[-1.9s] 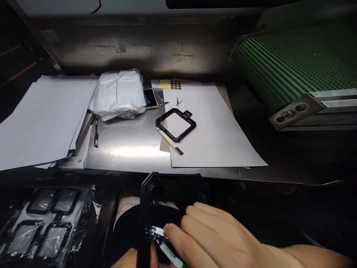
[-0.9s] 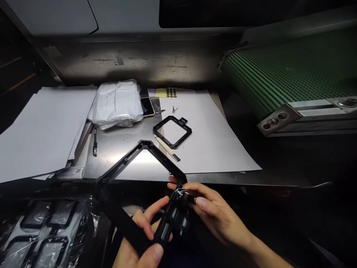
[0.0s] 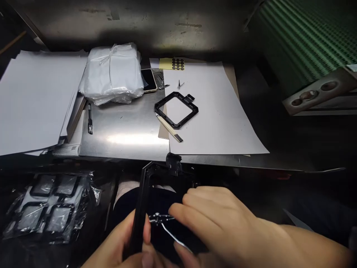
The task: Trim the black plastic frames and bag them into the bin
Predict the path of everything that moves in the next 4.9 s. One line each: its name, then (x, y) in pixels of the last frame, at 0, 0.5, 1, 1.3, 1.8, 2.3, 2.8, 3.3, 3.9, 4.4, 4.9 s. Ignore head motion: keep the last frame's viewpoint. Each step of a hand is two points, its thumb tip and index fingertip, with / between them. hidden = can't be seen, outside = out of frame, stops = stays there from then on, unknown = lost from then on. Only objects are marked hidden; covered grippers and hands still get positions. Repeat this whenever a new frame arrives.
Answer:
black plastic frame: (154, 200) (163, 215) (164, 219) (165, 220) (167, 220) (166, 221) (169, 223) (169, 225) (170, 227) stops
metal nail clipper: (165, 224) (159, 232) (160, 236) (161, 257) (164, 233) (163, 238) (164, 238) (164, 241) (165, 244) (173, 226) (168, 239)
right hand: (179, 234)/(179, 227) (166, 232)/(178, 244) (169, 238)/(173, 247) (184, 261)/(172, 264) (170, 248)/(178, 244) (168, 242)/(180, 256) (172, 257)/(182, 255) (172, 249)/(178, 258) (176, 256)/(175, 258) (187, 249)/(178, 244) (172, 248)/(181, 247)

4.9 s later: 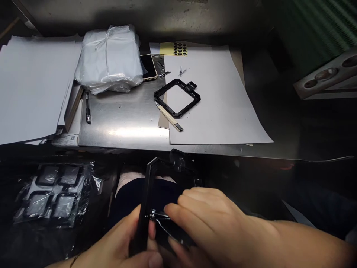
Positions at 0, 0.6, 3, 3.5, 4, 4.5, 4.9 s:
black plastic frame: (169, 208) (169, 212) hidden hidden hidden (177, 205) (175, 204)
metal nail clipper: (165, 220) (165, 226) (170, 219) (176, 225) (178, 200) (172, 214) (170, 216)
left hand: (166, 254)/(175, 224) (167, 260)/(175, 240) unknown
right hand: (169, 229)/(177, 228) (175, 239)/(174, 243) (182, 237)/(183, 241) (182, 230)/(186, 237) (191, 218)/(186, 217) (176, 226)/(184, 228) (176, 228)/(182, 233)

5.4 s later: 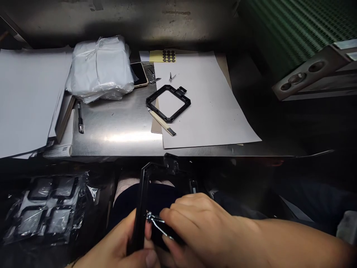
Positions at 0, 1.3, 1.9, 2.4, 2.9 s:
black plastic frame: (166, 211) (127, 166) (147, 180) (134, 180) (130, 189)
metal nail clipper: (160, 223) (206, 124) stops
left hand: (156, 253)/(154, 241) (116, 178)/(117, 180) (118, 183)/(126, 182) unknown
right hand: (169, 235)/(163, 227) (168, 145)/(163, 138) (134, 145)/(126, 139) (146, 125)/(136, 143) (140, 138)/(134, 150)

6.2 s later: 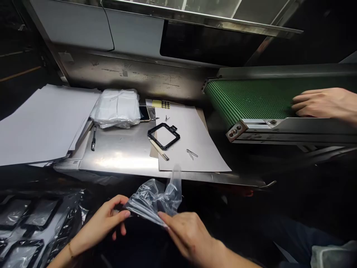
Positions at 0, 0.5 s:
clear plastic bag: (157, 198) (130, 220)
left hand: (133, 209)/(131, 208) (102, 230)/(102, 249)
right hand: (163, 229)/(152, 220) (138, 253)/(136, 255)

